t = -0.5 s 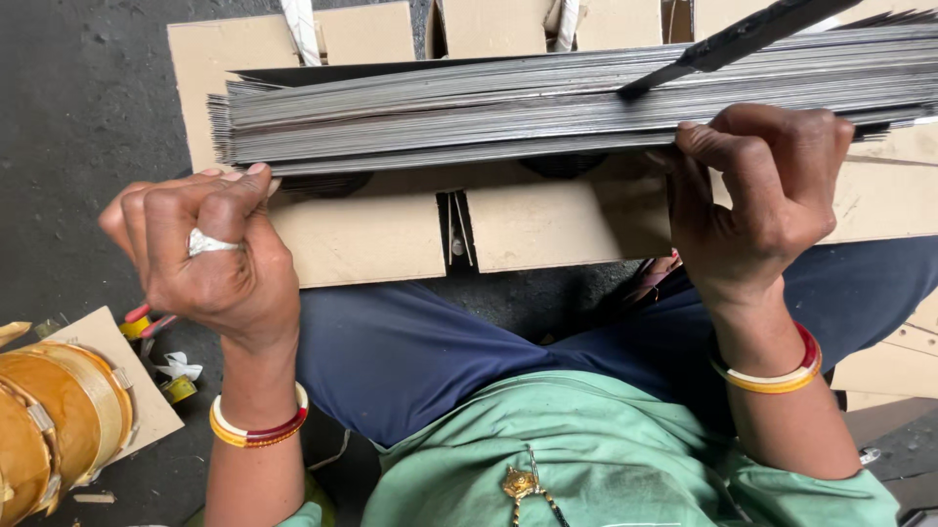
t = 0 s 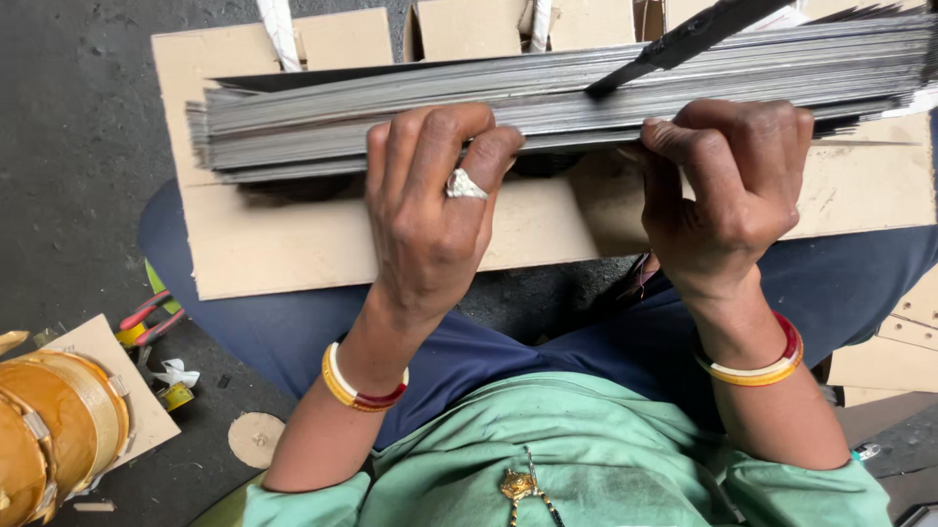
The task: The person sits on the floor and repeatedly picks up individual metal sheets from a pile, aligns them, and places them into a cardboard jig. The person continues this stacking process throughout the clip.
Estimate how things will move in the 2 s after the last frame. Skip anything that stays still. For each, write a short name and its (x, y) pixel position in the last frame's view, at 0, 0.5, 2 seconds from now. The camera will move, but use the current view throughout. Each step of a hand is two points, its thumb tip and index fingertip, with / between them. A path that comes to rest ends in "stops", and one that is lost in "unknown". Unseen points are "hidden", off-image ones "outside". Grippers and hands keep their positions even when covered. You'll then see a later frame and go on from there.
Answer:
left hand: (509, 158)/(498, 147) (488, 147)/(487, 147) (332, 166)/(340, 162)
right hand: (654, 135)/(656, 136) (652, 143)/(646, 140) (679, 134)/(680, 144)

